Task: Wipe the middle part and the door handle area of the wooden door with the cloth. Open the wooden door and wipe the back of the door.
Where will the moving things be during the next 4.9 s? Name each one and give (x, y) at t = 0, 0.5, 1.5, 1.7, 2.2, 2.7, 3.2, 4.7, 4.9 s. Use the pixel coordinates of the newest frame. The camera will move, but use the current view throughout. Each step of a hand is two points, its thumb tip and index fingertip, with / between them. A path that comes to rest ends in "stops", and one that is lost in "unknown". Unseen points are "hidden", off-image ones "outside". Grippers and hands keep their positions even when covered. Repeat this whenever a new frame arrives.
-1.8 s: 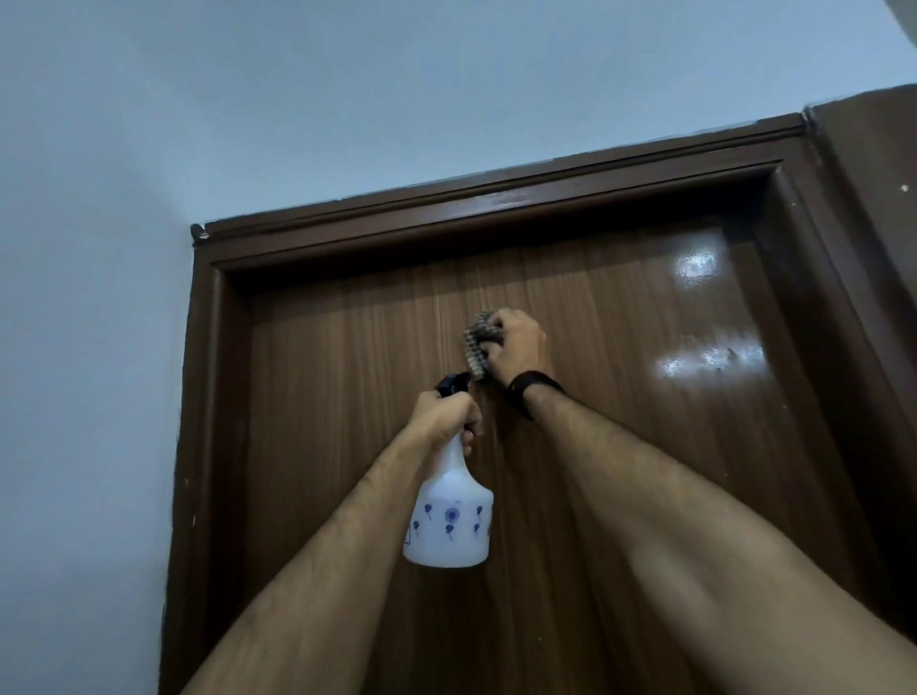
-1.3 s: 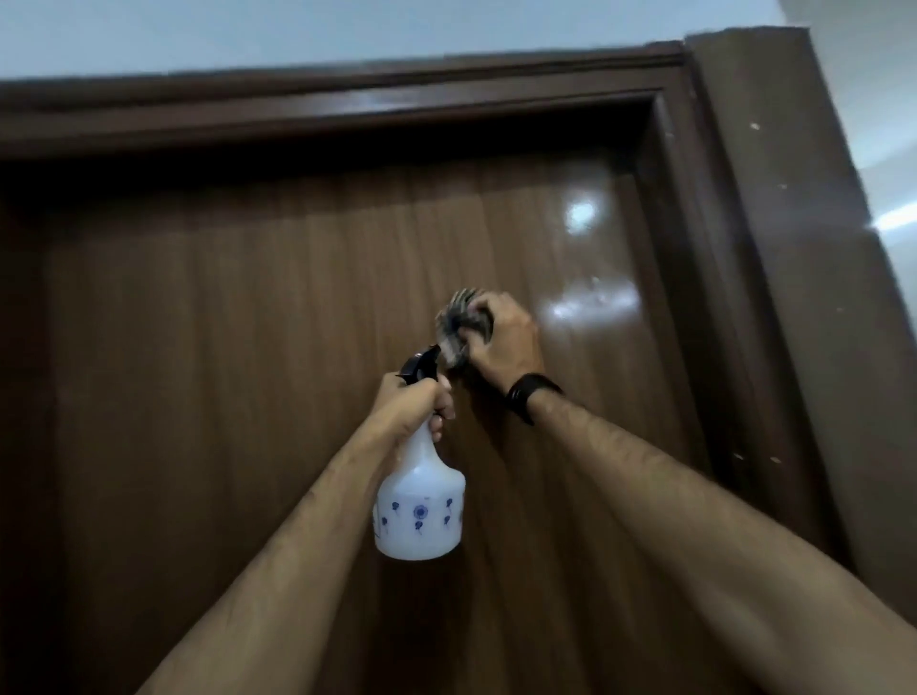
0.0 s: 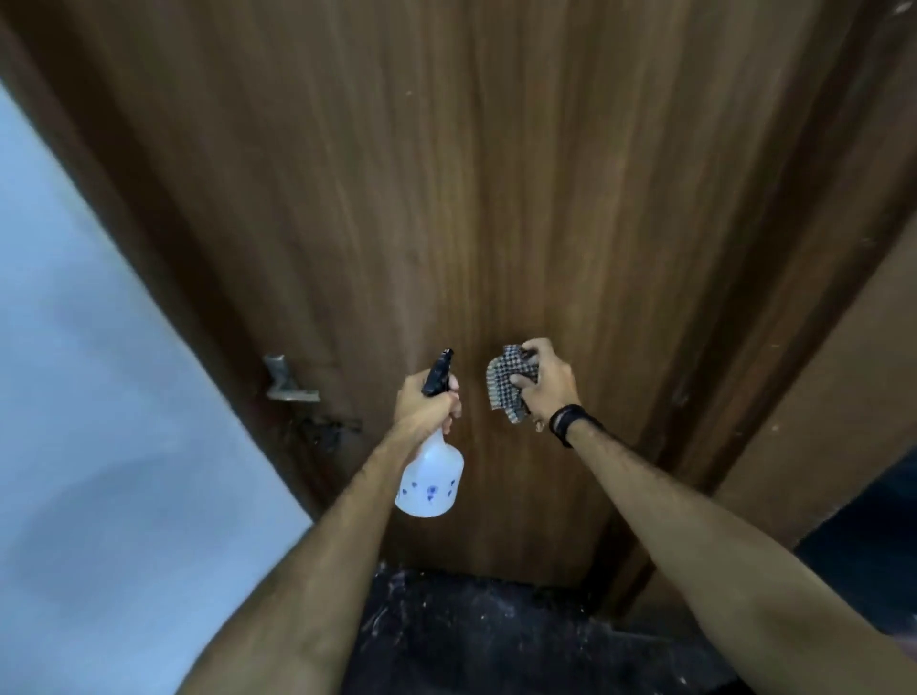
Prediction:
white spray bottle with blue flowers: (431, 466) (287, 520) (260, 501) (266, 493) (299, 440) (341, 373) (380, 319) (435, 255) (427, 258)
checkered cloth: (509, 381) (334, 414) (294, 440) (295, 440) (342, 386) (389, 337) (429, 300) (442, 271) (419, 264)
brown wooden door: (458, 244) (458, 244) (391, 307) (381, 301) (424, 290) (467, 255) (500, 221) (502, 195) (483, 204)
left hand: (448, 414)/(457, 398) (297, 463)/(305, 452) (264, 459)/(269, 445) (271, 454)/(274, 442) (306, 403)/(312, 397) (351, 349)/(355, 341) (392, 300)/(396, 295) (455, 250)/(458, 250) (441, 255)/(444, 255)
right hand: (515, 377)/(520, 355) (336, 397)/(335, 388) (282, 417)/(289, 410) (281, 416)/(285, 414) (318, 352)/(327, 352) (371, 304)/(381, 305) (418, 272)/(427, 275) (454, 262)/(465, 264) (425, 259)/(430, 262)

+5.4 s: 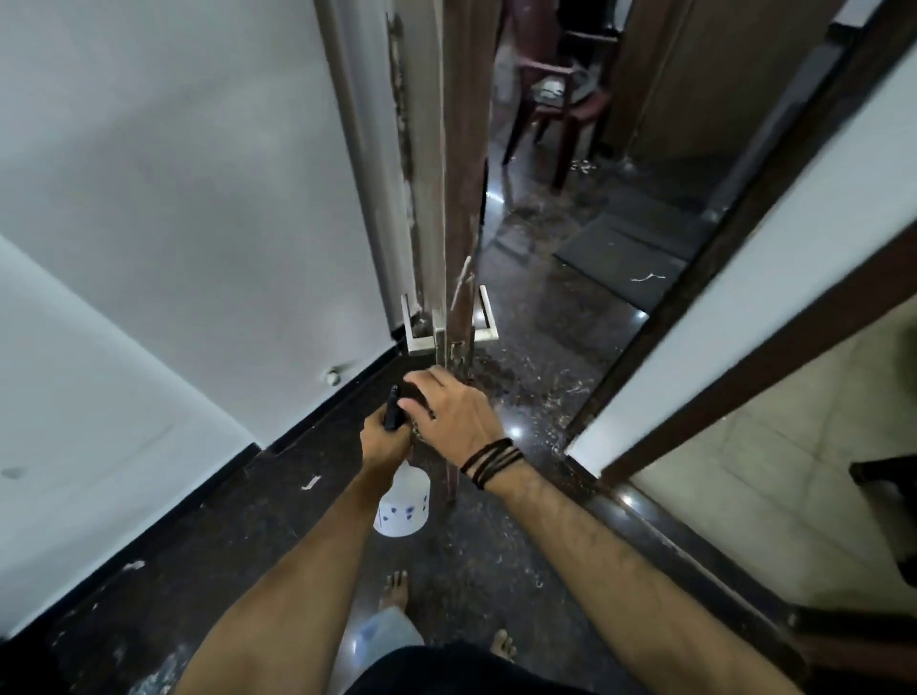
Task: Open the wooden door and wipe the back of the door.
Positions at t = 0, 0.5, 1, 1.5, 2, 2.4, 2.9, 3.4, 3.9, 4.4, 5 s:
white spray bottle with blue flowers: (403, 492) (381, 427) (446, 383) (501, 329) (519, 294) (535, 292) (540, 271) (538, 220) (517, 81) outside outside
checkered cloth: hidden hidden hidden (648, 296) (660, 287) (670, 275) (630, 221) (630, 162) outside outside outside
brown wooden door: (456, 186) (507, 152) (575, 96) (626, 45) (639, 24) (640, 12) outside stops
left hand: (413, 422)/(414, 419) (398, 379)/(409, 371) (472, 349)/(484, 342) (531, 305)/(543, 296) (551, 278)/(564, 269) (567, 277)/(581, 268) (571, 253)/(583, 243) (572, 192)/(586, 178) (549, 19)/(563, 3) outside outside
right hand: (405, 398)/(409, 376) (477, 306)/(480, 294) (560, 280)/(558, 277) (619, 254)/(615, 259) (632, 248)/(628, 258) (636, 245)/(632, 255) (661, 180)/(660, 190) (633, 140)/(646, 139) outside outside outside

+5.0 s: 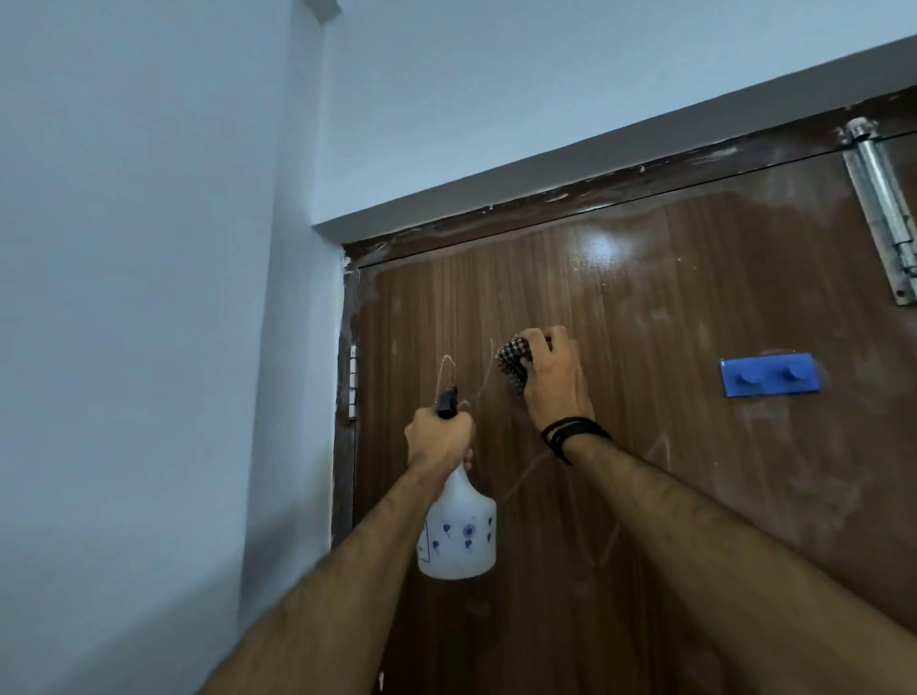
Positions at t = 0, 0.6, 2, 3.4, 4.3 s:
white spray bottle with blue flowers: (457, 516) (404, 479) (356, 430) (357, 400) (409, 379)
checkered cloth: (516, 358) (442, 344) (391, 367) (403, 258) (470, 250)
left hand: (459, 419)/(466, 425) (417, 409)/(423, 411) (371, 373)/(376, 369) (373, 348)/(378, 340) (425, 329)/(431, 317)
right hand: (533, 364)/(525, 339) (446, 347)/(444, 323) (392, 389)/(388, 361) (402, 269)/(410, 251) (470, 259)/(479, 238)

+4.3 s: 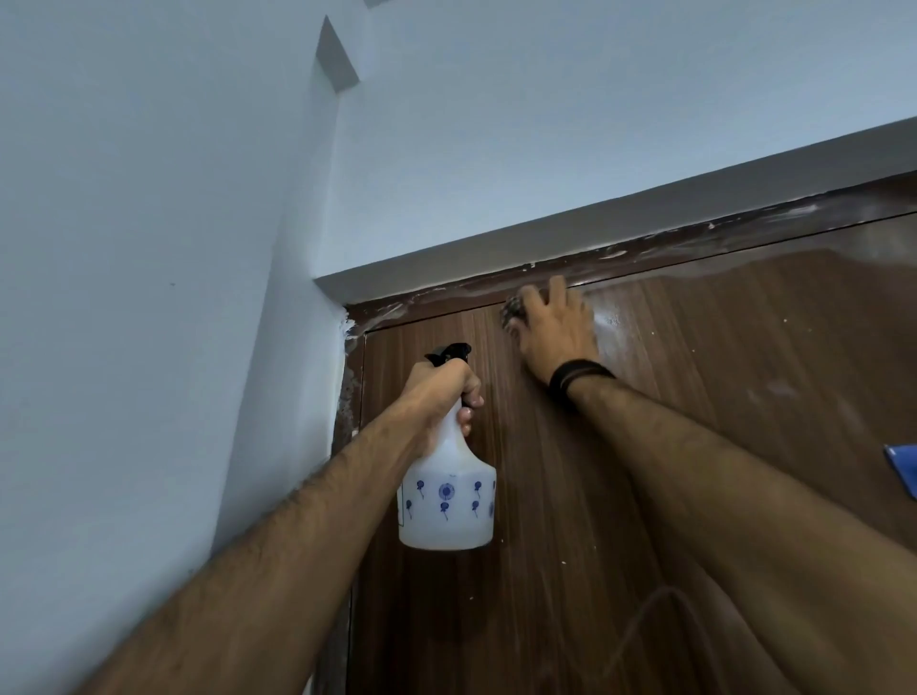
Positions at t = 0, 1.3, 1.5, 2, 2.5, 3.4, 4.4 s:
white spray bottle with blue flowers: (447, 477) (544, 472) (569, 497) (606, 509) (653, 538) (647, 437) (832, 411)
checkered cloth: (514, 310) (583, 308) (604, 375) (640, 327) (744, 318) (623, 284) (815, 289)
left hand: (472, 404)/(478, 389) (579, 398)/(584, 381) (595, 416)/(600, 401) (624, 425)/(628, 407) (684, 451)/(686, 432) (669, 364)/(670, 347) (870, 326)/(873, 310)
right hand: (515, 320)/(525, 297) (582, 318)/(591, 291) (605, 397)/(603, 364) (642, 347)/(646, 316) (746, 323)/(769, 294) (632, 293)/(629, 264) (823, 308)/(828, 281)

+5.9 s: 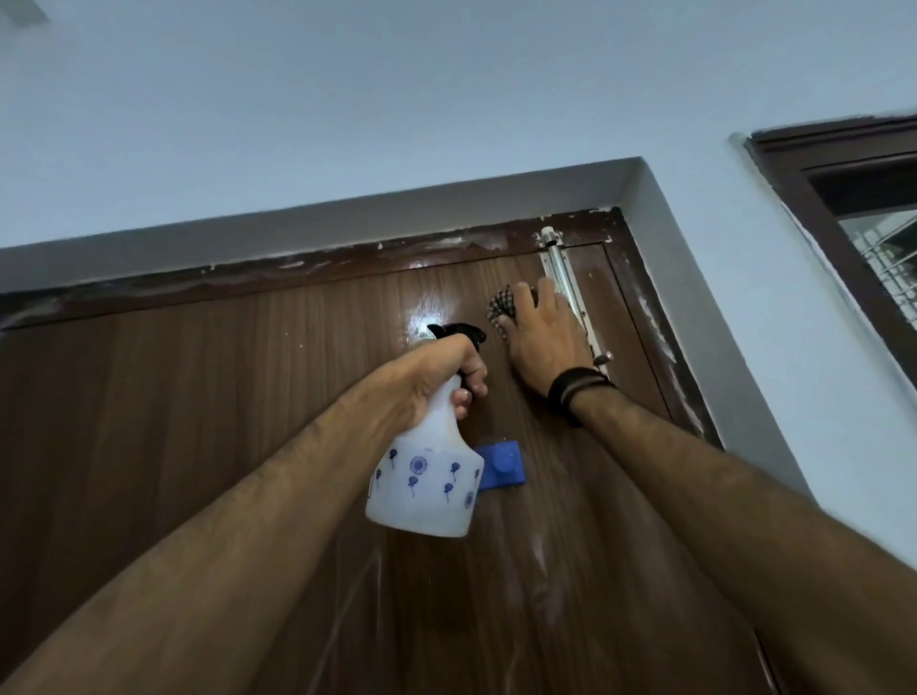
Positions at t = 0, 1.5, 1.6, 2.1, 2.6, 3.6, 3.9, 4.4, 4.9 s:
white spray bottle with blue flowers: (427, 459) (466, 616) (480, 626) (522, 585) (550, 541) (559, 430) (562, 383) (544, 392) (547, 440)
checkered cloth: (504, 308) (581, 423) (583, 459) (594, 435) (576, 411) (592, 286) (577, 252) (580, 259) (596, 304)
left hand: (474, 388)/(480, 377) (508, 512)/(517, 487) (526, 518)/(537, 497) (560, 484)/(567, 466) (580, 451)/(589, 434) (592, 361)/(593, 347) (590, 320)/(593, 307) (572, 327)/(572, 318) (569, 368)/(571, 354)
right hand: (507, 317)/(518, 295) (581, 426)/(591, 402) (588, 470)/(594, 445) (594, 445)/(603, 422) (581, 430)/(579, 400) (597, 289)/(600, 270) (586, 259)/(583, 241) (584, 259)/(587, 242) (600, 304)/(604, 285)

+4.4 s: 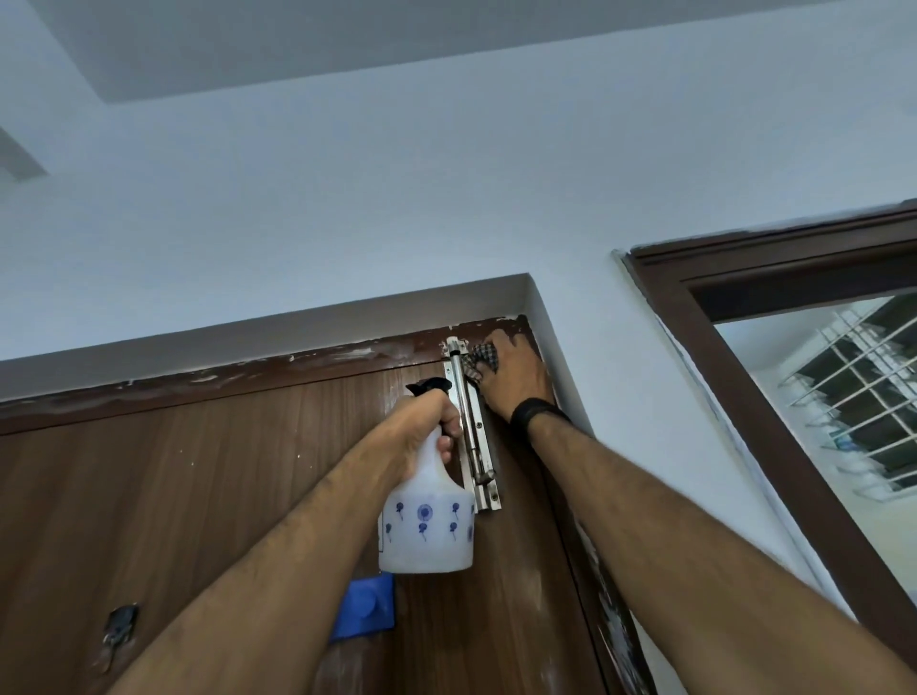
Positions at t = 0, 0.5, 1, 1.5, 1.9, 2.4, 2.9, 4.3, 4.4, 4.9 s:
white spray bottle with blue flowers: (427, 504) (415, 564) (337, 496) (210, 488) (197, 488) (65, 526) (30, 522) outside outside outside
checkered cloth: (480, 361) (493, 407) (391, 367) (348, 355) (280, 372) (195, 390) (213, 372) outside outside outside
left hand: (455, 435)/(464, 423) (444, 481)/(449, 465) (364, 427)/(371, 413) (245, 424)/(254, 415) (236, 423)/(244, 413) (117, 459)/(132, 444) (87, 458)/(98, 450) outside outside outside
right hand: (483, 361)/(487, 344) (497, 407)/(501, 388) (391, 362)/(412, 342) (348, 352)/(373, 334) (275, 383)/(286, 374) (196, 393)/(213, 380) (207, 378)/(240, 358) outside outside outside/(17, 397)

